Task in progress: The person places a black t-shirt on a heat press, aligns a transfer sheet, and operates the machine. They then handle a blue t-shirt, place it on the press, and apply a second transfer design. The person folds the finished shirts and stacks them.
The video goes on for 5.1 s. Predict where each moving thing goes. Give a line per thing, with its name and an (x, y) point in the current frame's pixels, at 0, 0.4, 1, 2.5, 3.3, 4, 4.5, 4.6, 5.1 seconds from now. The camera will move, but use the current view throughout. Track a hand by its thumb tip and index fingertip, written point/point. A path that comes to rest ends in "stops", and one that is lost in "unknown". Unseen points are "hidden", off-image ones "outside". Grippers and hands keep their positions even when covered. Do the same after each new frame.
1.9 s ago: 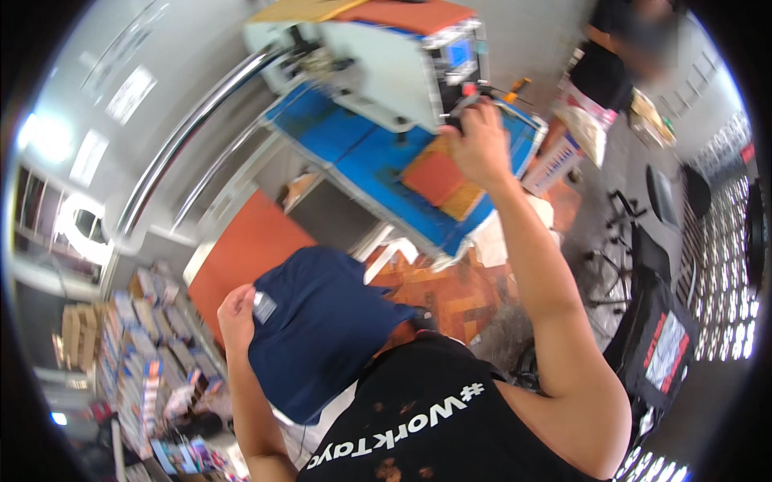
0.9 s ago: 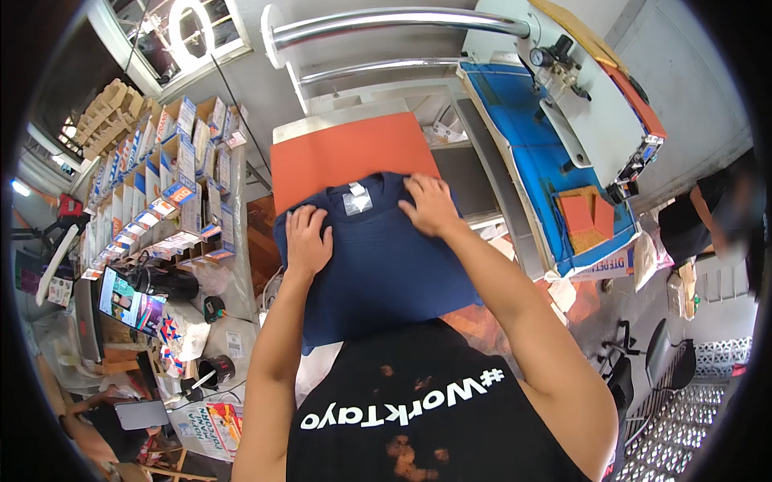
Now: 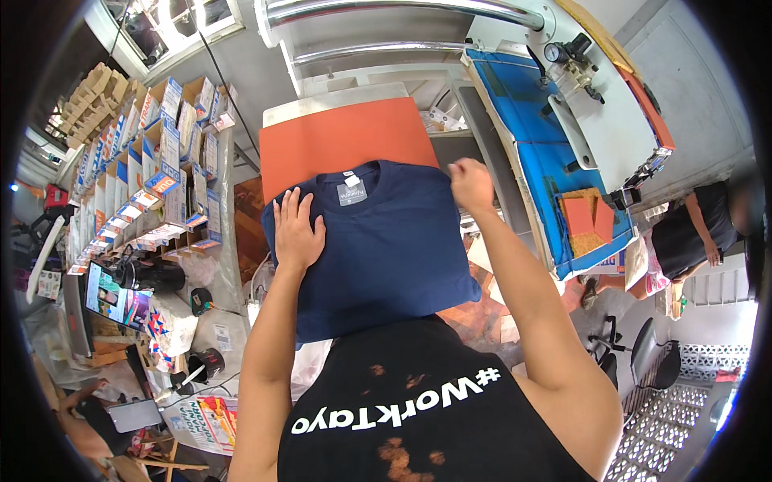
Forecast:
navy blue t-shirt: (374, 253) (371, 252) (367, 260) (363, 294) (350, 216) (357, 199) (357, 199) (357, 196) (359, 206)
left hand: (317, 218)/(308, 194) (281, 187)/(280, 184) (277, 205)/(273, 196) (214, 317)/(209, 303) (194, 203)/(192, 192) (253, 121)/(248, 120) (326, 124)/(321, 116) (325, 144)/(317, 124) (281, 297)/(289, 301)
right hand: (449, 166)/(453, 165) (404, 156)/(405, 153) (414, 164)/(415, 166) (509, 251)/(512, 233) (502, 129)/(495, 120) (418, 86)/(422, 83) (341, 119)/(353, 106) (349, 138)/(363, 112) (468, 244)/(458, 251)

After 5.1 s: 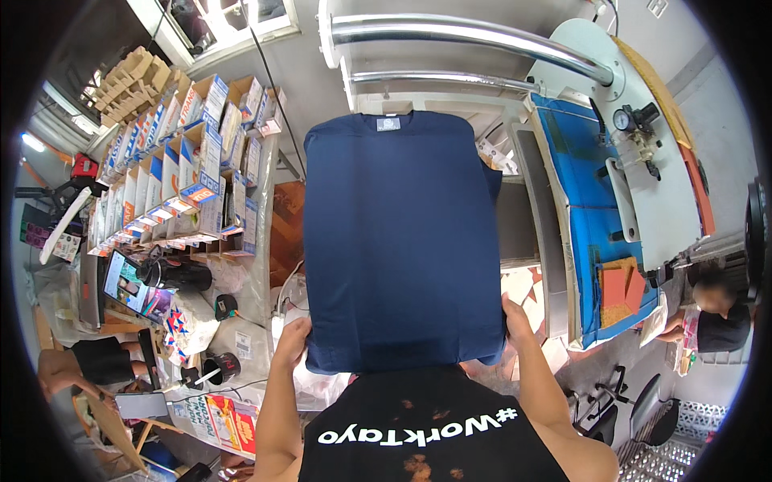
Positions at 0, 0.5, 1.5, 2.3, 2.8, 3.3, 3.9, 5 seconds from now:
left hand: (309, 317)/(316, 322) (300, 332)/(306, 333) (317, 318)/(330, 318) (279, 175)/(290, 171) (288, 174)/(296, 170) (308, 269)/(322, 272) (287, 343)/(292, 335) (268, 356)/(265, 354)
right hand: (502, 294)/(491, 298) (517, 308)/(512, 311) (493, 307)/(480, 307) (498, 170)/(492, 171) (510, 171)/(503, 171) (502, 268)/(486, 278) (513, 314)/(505, 315) (522, 294)/(510, 296)

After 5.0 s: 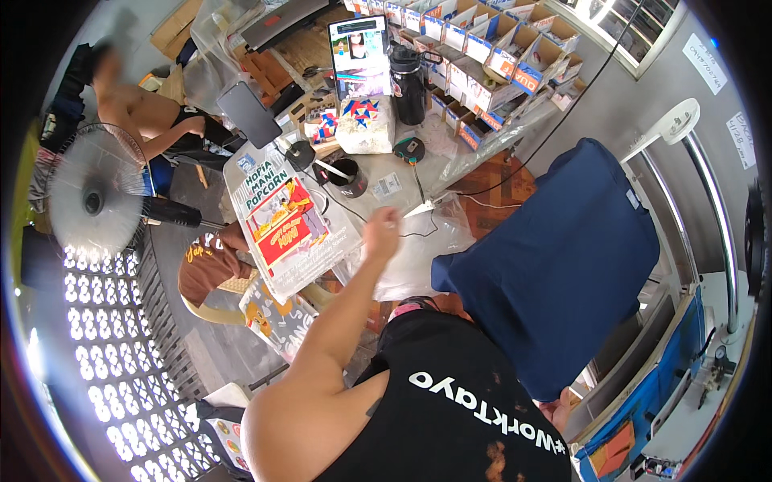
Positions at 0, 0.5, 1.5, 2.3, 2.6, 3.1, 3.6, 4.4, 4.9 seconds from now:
popcorn vendor transfer sheet: (283, 219) (279, 218) (595, 286) (595, 271) (588, 264) (580, 279) (585, 276) (599, 281) (598, 281)
left hand: (396, 216)/(394, 211) (321, 232)/(309, 230) (524, 336)/(543, 319) (508, 284)/(530, 261) (510, 289)/(533, 261) (499, 284)/(511, 241) (511, 293)/(525, 274) (506, 270)/(523, 258) (504, 272)/(521, 260)
right hand: (570, 385)/(559, 378) (591, 360)/(589, 362) (563, 312)/(565, 304) (547, 334)/(570, 326) (550, 335)/(573, 326) (551, 357)/(579, 357) (544, 355)/(565, 346) (543, 342)/(565, 334) (543, 342)/(564, 334)

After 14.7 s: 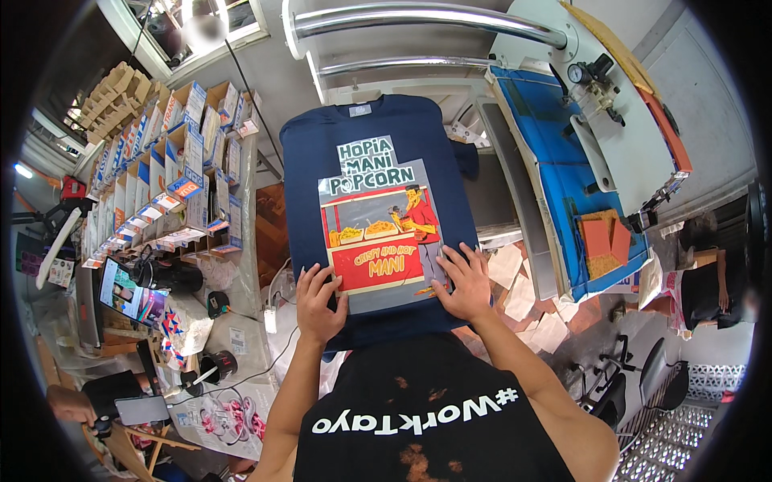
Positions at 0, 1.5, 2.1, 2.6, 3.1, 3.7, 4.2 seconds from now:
left hand: (343, 295)/(340, 281) (345, 295)/(341, 280) (344, 295)/(340, 280) (343, 296)/(339, 280) (342, 295)/(339, 279) (284, 232)/(292, 234) (275, 224)/(274, 216)
right hand: (435, 282)/(439, 259) (621, 211)/(618, 191) (435, 285)/(439, 264) (435, 285)/(437, 265) (435, 285)/(437, 264) (474, 209)/(467, 221) (483, 209)/(480, 201)

